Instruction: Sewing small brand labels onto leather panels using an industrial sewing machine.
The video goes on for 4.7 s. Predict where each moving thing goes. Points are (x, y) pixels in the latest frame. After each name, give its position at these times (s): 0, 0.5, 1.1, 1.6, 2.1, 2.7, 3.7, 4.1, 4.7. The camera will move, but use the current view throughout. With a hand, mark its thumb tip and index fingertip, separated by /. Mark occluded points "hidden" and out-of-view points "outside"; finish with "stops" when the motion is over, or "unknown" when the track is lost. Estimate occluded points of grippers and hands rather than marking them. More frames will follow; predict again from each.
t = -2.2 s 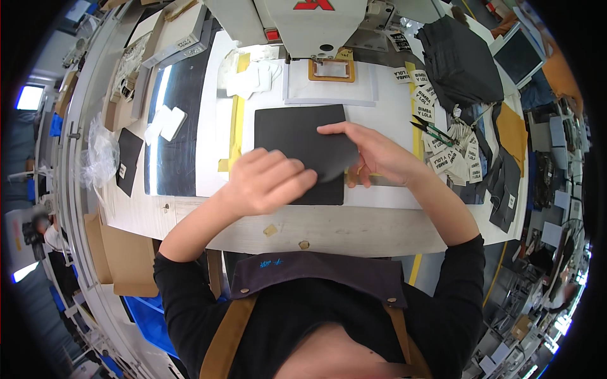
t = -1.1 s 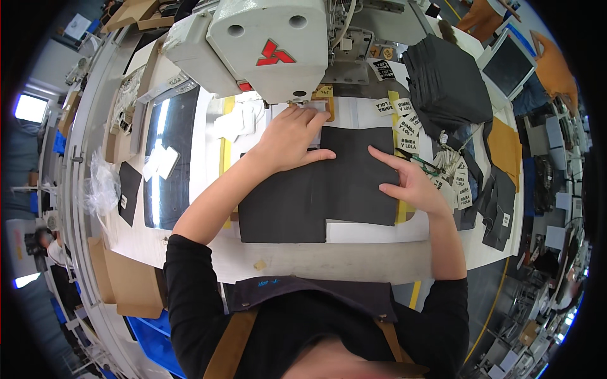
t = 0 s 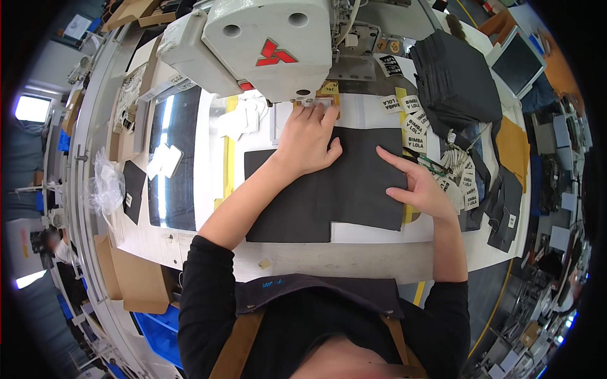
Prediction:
black leather panel: (367, 178) (366, 181) (366, 180) (363, 182) (366, 173) (383, 147) (345, 120) (317, 113) (314, 114)
left hand: (335, 140)/(334, 112) (331, 134)/(331, 107) (322, 139)/(333, 111) (317, 140)/(326, 116) (347, 215)/(366, 199) (351, 184)/(366, 169) (302, 145)/(311, 138) (287, 137)/(293, 128) (289, 143)/(279, 129)
right hand: (390, 193)/(379, 152) (390, 198)/(377, 157) (390, 199)/(378, 157) (391, 201)/(377, 160) (392, 193)/(383, 146) (406, 163)/(410, 119) (373, 125)/(376, 83) (358, 141)/(347, 126) (361, 136)/(349, 128)

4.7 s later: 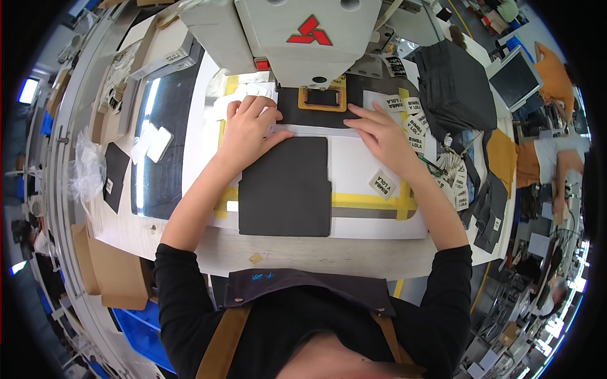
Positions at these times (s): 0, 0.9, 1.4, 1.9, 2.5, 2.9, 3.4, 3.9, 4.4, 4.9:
Bimba y Lola brand label: (394, 102) (394, 102) (394, 102) (394, 102) (395, 103) (354, 115) (337, 114) (322, 109) (316, 101) (317, 101)
left hand: (287, 133)/(278, 117) (287, 137)/(276, 128) (286, 138)/(276, 130) (283, 136)/(283, 122) (281, 132)/(282, 121) (307, 142)/(305, 126) (321, 126)/(318, 120) (309, 118)/(307, 115) (310, 133)/(320, 116) (317, 138)/(320, 112)
right hand: (361, 132)/(349, 123) (368, 140)/(360, 132) (366, 139)/(360, 128) (366, 138)/(361, 128) (401, 117)/(395, 96) (367, 120)/(366, 112) (329, 120)/(339, 120) (335, 118)/(331, 111) (330, 113)/(327, 105) (328, 109)/(327, 103)

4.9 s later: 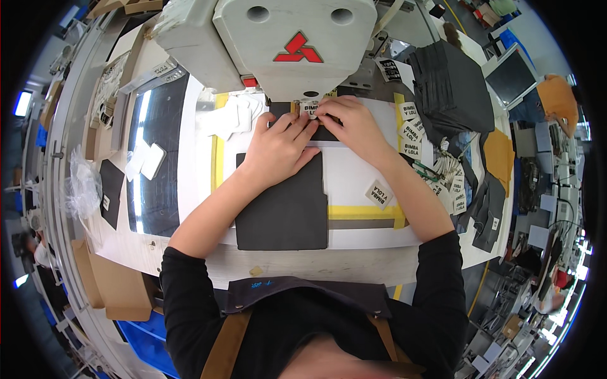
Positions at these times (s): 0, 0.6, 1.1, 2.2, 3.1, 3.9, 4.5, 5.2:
left hand: (312, 148)/(313, 121) (318, 154)/(310, 118) (303, 143)/(295, 105) (301, 138)/(283, 100) (282, 113)/(277, 93) (280, 116)/(275, 97) (277, 129)/(285, 115) (281, 125)/(295, 116)
right hand: (322, 117)/(321, 111) (329, 133)/(326, 120) (312, 137)/(308, 113) (318, 136)/(310, 115) (315, 119)/(309, 101) (329, 137)/(321, 115) (317, 146)/(313, 129) (315, 143)/(315, 127)

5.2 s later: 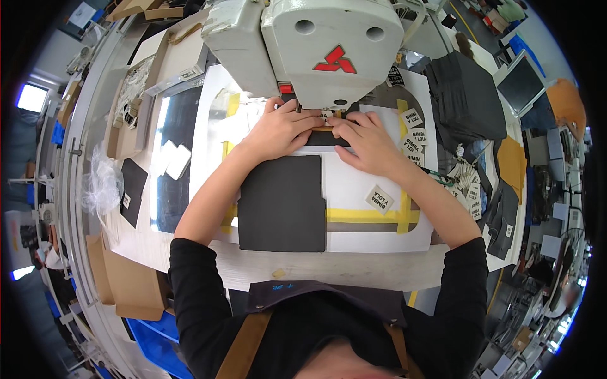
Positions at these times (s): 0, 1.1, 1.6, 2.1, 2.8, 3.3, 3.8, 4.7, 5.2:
black leather panel: (324, 124) (324, 124) (324, 124) (324, 124) (341, 128) (347, 206) (335, 233) (352, 237) (356, 237)
Bimba y Lola brand label: (329, 116) (329, 116) (329, 116) (329, 116) (341, 119) (346, 205) (321, 224) (349, 222) (354, 223)
green-handled thread snips: (440, 176) (440, 176) (440, 176) (440, 176) (440, 176) (440, 176) (439, 177) (365, 153) (354, 153)
left hand: (306, 132)/(320, 124) (297, 122)/(313, 112) (298, 124)/(312, 113) (296, 142)/(307, 130) (309, 131)/(310, 129) (312, 214)/(322, 210) (315, 248)/(324, 246) (355, 251)/(356, 254) (355, 245)/(364, 244)
right hand: (338, 150)/(339, 135) (343, 136)/(345, 132) (344, 138)/(349, 137) (366, 146)/(372, 148) (362, 142)/(365, 132) (379, 214)/(374, 205) (438, 183)/(441, 169) (365, 154)/(351, 134) (360, 154)/(346, 143)

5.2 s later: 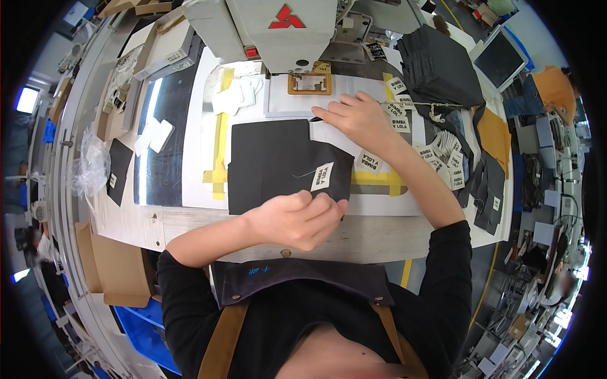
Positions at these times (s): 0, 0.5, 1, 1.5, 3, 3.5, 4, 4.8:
black leather panel: (315, 172) (267, 143) (184, 189) (187, 177) stops
Bimba y Lola brand label: (322, 176) (236, 192) (184, 203) stops
green-handled thread snips: (325, 117) (360, 103) (416, 106) (424, 114) (432, 124) stops
white backing patch: hidden hidden hidden (226, 101) (229, 97) (303, 106) (321, 111) (311, 86)
left hand: (327, 203)/(335, 199) (236, 120)/(243, 107) (150, 224)/(162, 219) (190, 140)/(198, 125) (233, 101)/(229, 89) (297, 112)/(296, 104) (309, 141)/(318, 120) (288, 134)/(281, 104)
right hand: (333, 121)/(318, 110) (364, 112)/(354, 90) (420, 110)/(419, 87) (424, 119)/(424, 103) (354, 107)/(352, 93) (321, 117)/(320, 105) (340, 112)/(337, 107) (322, 133)/(317, 106)

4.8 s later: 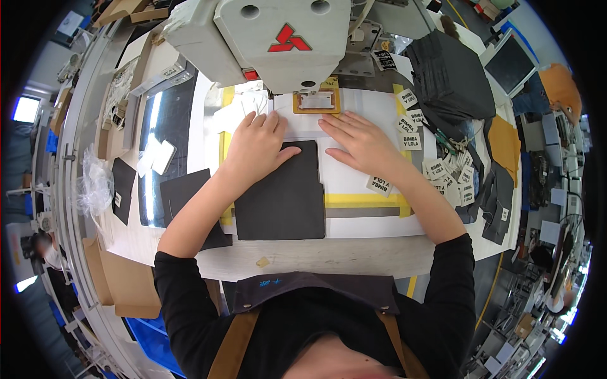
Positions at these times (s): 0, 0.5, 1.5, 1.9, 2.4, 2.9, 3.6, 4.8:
black leather panel: (280, 192) (280, 192) (280, 192) (280, 192) (280, 192) (279, 187) (279, 189) (373, 156)
left hand: (293, 153)/(285, 120) (333, 150)/(328, 104) (335, 147)/(333, 105) (320, 132)/(328, 107) (303, 241)/(310, 220) (297, 235)/(294, 219) (292, 223)/(294, 218) (321, 184)/(330, 177)
right hand: (329, 150)/(322, 122) (330, 151)/(323, 123) (332, 151)/(324, 125) (338, 149)/(332, 126) (336, 232)/(329, 206) (322, 225)/(319, 216) (321, 224)/(321, 212) (401, 177)/(407, 128)

